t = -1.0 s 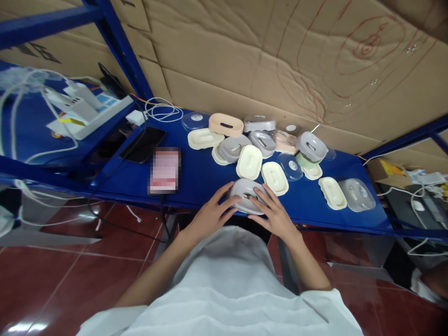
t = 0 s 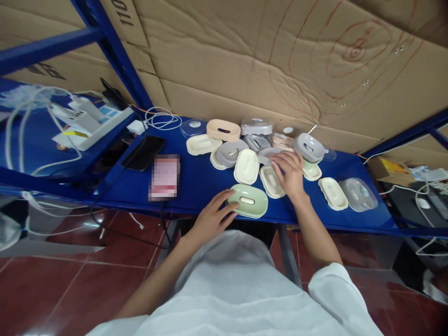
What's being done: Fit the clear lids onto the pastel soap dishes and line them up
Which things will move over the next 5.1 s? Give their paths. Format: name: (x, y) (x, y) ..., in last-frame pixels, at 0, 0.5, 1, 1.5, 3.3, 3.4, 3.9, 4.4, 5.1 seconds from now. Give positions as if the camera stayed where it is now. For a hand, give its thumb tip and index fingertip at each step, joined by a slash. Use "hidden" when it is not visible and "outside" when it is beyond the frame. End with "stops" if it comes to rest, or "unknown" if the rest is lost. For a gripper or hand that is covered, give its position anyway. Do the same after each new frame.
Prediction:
gray slotted soap dish: (273, 156) (250, 147) (250, 145) (250, 145) (250, 145) (250, 145) (250, 145) (251, 146) (241, 198)
green slotted soap dish: (247, 201) (247, 201) (247, 201) (245, 201) (341, 162) (341, 161) (344, 164) stops
clear lid with sticker: (288, 169) (288, 169) (300, 187) (245, 199) (342, 160) (342, 159) (345, 163) stops
cream soap dish base: (272, 182) (272, 182) (272, 182) (272, 182) (272, 182) (272, 182) (269, 194) (245, 202) hidden
left hand: (234, 213)/(240, 206) (233, 213)/(240, 207) (234, 213)/(240, 207) (234, 213)/(236, 191) (234, 212)/(239, 202) (235, 212)/(240, 202) (240, 213)/(249, 199) (237, 216)/(239, 211) (231, 213)/(237, 200)
right hand: (274, 163)/(270, 159) (266, 157)/(260, 151) (298, 196)/(305, 186) (258, 217)/(249, 202) (340, 156)/(351, 158) (339, 158)/(347, 159) (275, 215)/(265, 209) (260, 159)/(259, 150) (252, 219)/(242, 207)

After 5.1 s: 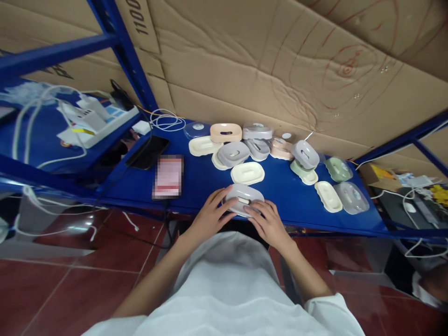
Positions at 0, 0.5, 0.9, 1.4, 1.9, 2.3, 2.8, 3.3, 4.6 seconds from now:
gray slotted soap dish: (243, 198) (242, 199) (242, 196) (241, 195) (243, 197) (240, 197) (241, 196) (245, 198) (328, 184)
clear lid with sticker: (282, 148) (282, 148) (282, 148) (282, 151) (244, 196) (241, 195) (241, 195) (246, 197) (328, 183)
left hand: (233, 212)/(239, 200) (232, 212)/(235, 196) (232, 213)/(236, 200) (230, 209)/(235, 200) (231, 210)/(233, 187) (230, 209)/(232, 188) (231, 211)/(233, 190) (233, 211)/(233, 191) (245, 201)/(251, 185)
right hand: (252, 219)/(244, 207) (251, 215)/(243, 204) (256, 206)/(250, 193) (279, 152)/(277, 147) (248, 215)/(243, 200) (250, 208)/(236, 202) (242, 216)/(232, 201) (270, 197)/(269, 179) (322, 188)/(338, 186)

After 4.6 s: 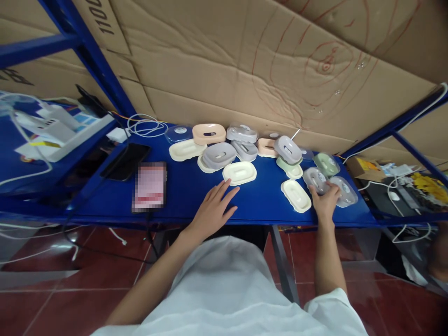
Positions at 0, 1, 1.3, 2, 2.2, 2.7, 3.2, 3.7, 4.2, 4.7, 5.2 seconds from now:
cream soap dish base: (239, 173) (233, 192) (231, 193) (231, 195) (230, 195) hidden hidden hidden hidden hidden hidden
cream soap dish base: (296, 195) (279, 192) (270, 188) stops
gray slotted soap dish: (219, 155) (219, 155) (219, 155) (232, 190) (232, 191) (232, 192) (230, 194) (231, 193) stops
clear lid with sticker: (242, 132) (242, 132) (242, 132) (242, 132) (242, 132) (239, 132) (239, 184) (231, 191) (232, 190) stops
left hand: (235, 205)/(239, 188) (225, 204)/(227, 201) (221, 204)/(224, 202) (226, 207)/(232, 193) (226, 207)/(233, 196) (226, 207)/(232, 197) (226, 207)/(221, 181) (225, 206)/(222, 189) (225, 206)/(224, 185) stops
right hand: (311, 184)/(327, 181) (280, 211)/(273, 202) (252, 175)/(243, 165) (234, 208)/(224, 200) (236, 210)/(225, 202) (239, 136)/(244, 123) (246, 196)/(244, 181) (241, 208)/(234, 195) (245, 205)/(239, 193) stops

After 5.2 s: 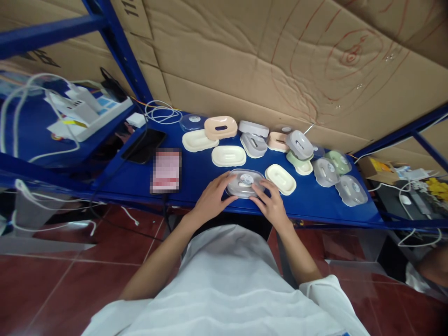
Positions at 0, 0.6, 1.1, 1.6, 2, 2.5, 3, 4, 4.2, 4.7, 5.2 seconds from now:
cream soap dish base: (281, 179) (281, 179) (281, 179) (253, 184) (252, 182) (257, 193) (253, 193) hidden hidden hidden hidden
gray slotted soap dish: (245, 184) (296, 180) (330, 193) (334, 197) stops
clear lid with sticker: (246, 182) (298, 178) (330, 192) (335, 195) stops
gray slotted soap dish: (300, 145) (300, 145) (300, 145) (299, 143) (271, 160) (242, 182) stops
clear lid with sticker: (253, 144) (253, 144) (253, 144) (253, 144) (253, 144) (253, 144) (256, 144) (240, 182) stops
left hand: (236, 196)/(236, 176) (238, 197)/(237, 174) (237, 196)/(241, 181) (239, 199)/(243, 191) (239, 197)/(238, 175) (237, 197)/(242, 187) (237, 197)/(242, 188) (234, 195)/(235, 174) stops
right hand: (253, 198)/(252, 185) (292, 197)/(307, 183) (314, 197)/(333, 188) (294, 155)/(299, 145) (275, 174)/(271, 167) (285, 150)/(289, 142) (271, 158)/(266, 152) (241, 199)/(235, 185) (245, 198)/(238, 184) (248, 196)/(238, 186) (255, 190)/(251, 169)

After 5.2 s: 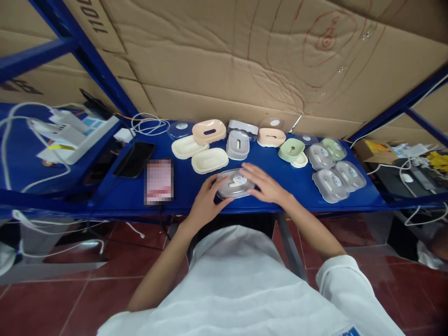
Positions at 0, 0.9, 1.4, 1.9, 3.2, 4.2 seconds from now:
cream soap dish base: hidden (244, 210) (242, 240) (254, 225) (244, 197) hidden
gray slotted soap dish: (234, 184) (252, 181) (247, 173) (237, 181) (240, 183) (263, 178)
clear lid with sticker: (236, 182) (253, 179) (248, 171) (237, 178) (241, 180) (265, 176)
left hand: (232, 198)/(228, 178) (246, 194)/(241, 173) (244, 189)/(238, 172) (231, 196)/(224, 177) (233, 196)/(230, 176) (234, 203)/(229, 176)
right hand: (249, 188)/(243, 169) (259, 196)/(260, 171) (233, 243)/(227, 228) (257, 248)/(256, 231) (255, 203)/(257, 186) (269, 192)/(277, 170)

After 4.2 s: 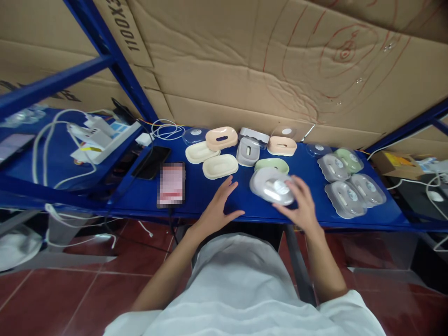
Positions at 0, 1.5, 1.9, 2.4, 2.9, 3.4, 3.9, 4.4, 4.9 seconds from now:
gray slotted soap dish: (272, 187) (307, 173) stops
clear lid with sticker: (274, 186) (308, 171) stops
green slotted soap dish: (272, 166) (248, 189) (248, 185) (248, 186) (248, 186) (244, 189) stops
clear lid with sticker: (256, 140) (256, 140) (256, 140) (256, 140) (255, 139) (258, 149) (262, 148) stops
left hand: (242, 211)/(239, 184) (238, 202)/(240, 184) (219, 180)/(221, 174) (223, 186)/(225, 180) (240, 202)/(243, 188) (238, 201)/(237, 197) stops
right hand: (278, 202)/(287, 180) (254, 202)/(246, 191) (257, 201)/(251, 189) (268, 185)/(265, 168) (259, 147)/(256, 144) (262, 155)/(260, 150) (256, 152)/(264, 148) stops

